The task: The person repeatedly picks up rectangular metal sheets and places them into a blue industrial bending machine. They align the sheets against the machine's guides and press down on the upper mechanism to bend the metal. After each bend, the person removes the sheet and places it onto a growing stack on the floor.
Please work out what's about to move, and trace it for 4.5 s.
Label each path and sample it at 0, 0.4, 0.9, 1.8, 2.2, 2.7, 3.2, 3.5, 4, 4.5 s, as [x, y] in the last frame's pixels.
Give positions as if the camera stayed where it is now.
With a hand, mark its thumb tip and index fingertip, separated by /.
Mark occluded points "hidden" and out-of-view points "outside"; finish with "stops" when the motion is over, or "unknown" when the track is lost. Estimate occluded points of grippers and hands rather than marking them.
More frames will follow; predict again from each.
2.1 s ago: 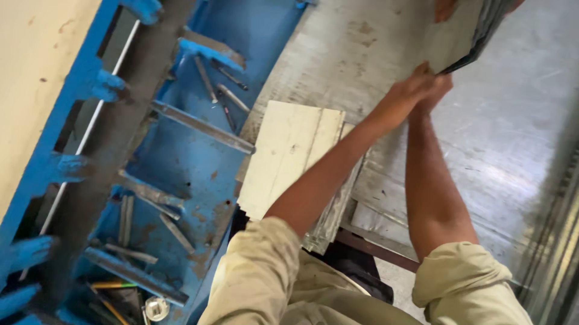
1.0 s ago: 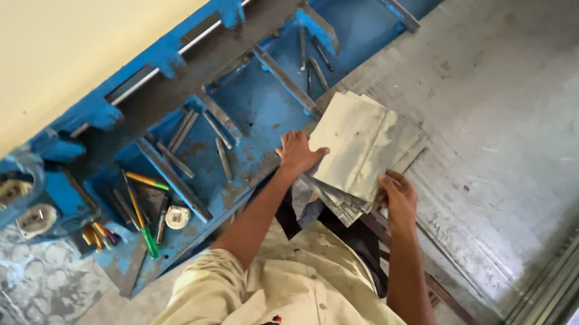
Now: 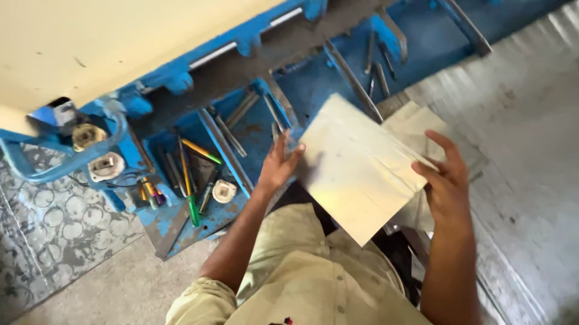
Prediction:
rectangular metal sheet: [360, 167] [307, 114] [294, 55] [296, 52] [295, 51] [295, 50] [293, 51] [293, 52] [293, 51] [298, 52]
left hand: [301, 149]/[287, 137] [261, 132]/[266, 131] [260, 80]/[266, 87] [260, 74]/[265, 75] stops
right hand: [414, 169]/[428, 136] [359, 84]/[364, 71] [337, 67]/[342, 31] [335, 57]/[341, 33] [338, 53]/[340, 33] [336, 49]/[339, 30] [337, 51]/[341, 29] [336, 51]/[340, 29] [336, 50]/[339, 28] [339, 50]/[344, 33]

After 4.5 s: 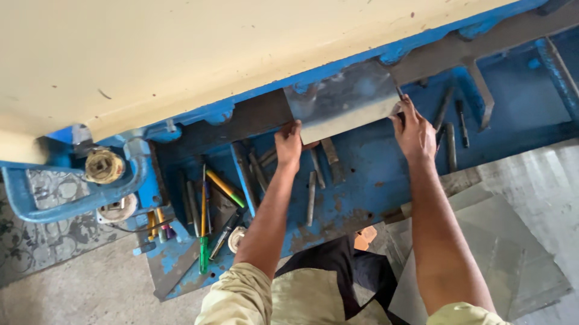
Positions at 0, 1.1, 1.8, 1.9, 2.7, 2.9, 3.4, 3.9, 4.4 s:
rectangular metal sheet: [344, 101] [340, 104] [337, 104] [337, 103] [357, 173] [428, 240] outside stops
rectangular metal sheet: [461, 282] [461, 282] [461, 282] [461, 282] [461, 282] [461, 282] [453, 293] [379, 212] [289, 165]
left hand: [298, 122]/[302, 120] [296, 123]/[300, 122] [293, 124]/[301, 127] [293, 124]/[304, 132] [314, 209]/[322, 206] [368, 253]/[371, 256] [401, 268]/[396, 263] [351, 214]/[346, 224] [340, 205]/[334, 210]
right hand: [391, 116]/[402, 100] [389, 118]/[399, 103] [390, 117]/[399, 102] [389, 117]/[399, 102] [436, 192]/[445, 173] [506, 294]/[494, 278] outside outside [346, 223]/[351, 197]

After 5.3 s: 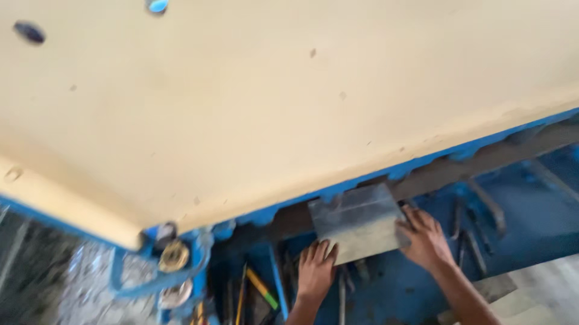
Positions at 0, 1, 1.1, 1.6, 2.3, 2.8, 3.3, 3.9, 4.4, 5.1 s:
rectangular metal sheet: [358, 223] [354, 215] [351, 218] [349, 216] [351, 216] [350, 215] [350, 214] [348, 218] [350, 216] outside
left hand: [332, 265]/[335, 246] [318, 252]/[321, 230] [316, 248]/[320, 229] [329, 251]/[320, 231] [331, 250]/[320, 230] [331, 251]/[319, 231] [330, 251]/[321, 231] [330, 252]/[319, 232] [317, 256]/[322, 236] outside
right hand: [403, 247]/[396, 220] [395, 234]/[401, 215] [396, 234]/[399, 215] [396, 233]/[397, 218] [396, 231]/[398, 216] [395, 232]/[397, 218] [394, 231]/[398, 217] [391, 233]/[396, 217] [397, 235]/[402, 218] outside

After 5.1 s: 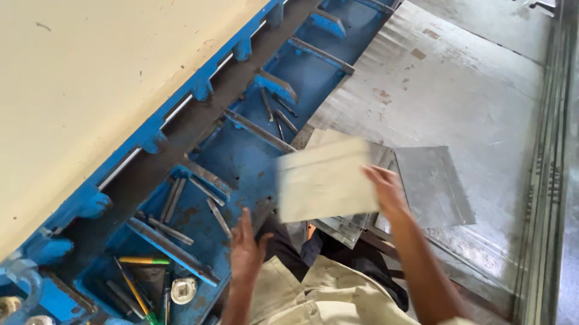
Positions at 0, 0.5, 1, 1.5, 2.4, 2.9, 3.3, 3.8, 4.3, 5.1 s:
rectangular metal sheet: [326, 179] [459, 181] [423, 165] stops
rectangular metal sheet: [335, 167] [335, 167] [343, 171] [322, 237] [180, 146] [184, 141] stops
left hand: [272, 235]/[244, 211] [346, 222]/[339, 198] [353, 220]/[355, 215] [299, 223]/[283, 203] [168, 188]/[173, 187] [160, 179]/[172, 185] [158, 173]/[167, 172] [159, 177]/[168, 181] [158, 177]/[170, 179] [159, 174]/[168, 172]
right hand: [366, 171]/[361, 170] [490, 217]/[486, 225] [412, 227]/[402, 232] [358, 247]/[354, 234] [238, 151]/[221, 126] [227, 131]/[219, 114] [227, 126]/[217, 111] stops

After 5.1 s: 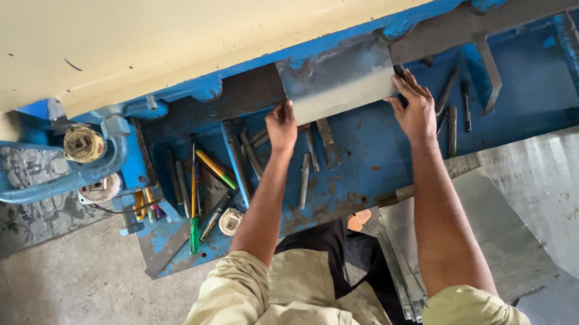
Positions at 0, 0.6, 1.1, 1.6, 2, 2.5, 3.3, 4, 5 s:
rectangular metal sheet: [337, 79] [335, 80] [334, 80] [334, 81] [329, 82] [328, 121] [448, 292] outside outside
rectangular metal sheet: [470, 235] [470, 235] [470, 235] [470, 235] [470, 235] [470, 235] [470, 235] [470, 235] [461, 270]
left hand: [290, 101]/[298, 103] [289, 102]/[297, 105] [288, 101]/[297, 104] [287, 103]/[294, 108] [285, 106]/[292, 111] [287, 152]/[289, 158] [409, 276]/[410, 263] [427, 197]/[413, 179] [397, 264]/[400, 239]
right hand: [388, 100]/[396, 76] [386, 98]/[395, 76] [386, 99]/[394, 76] [387, 99]/[394, 75] [383, 102]/[393, 80] [397, 134]/[417, 106] outside outside outside

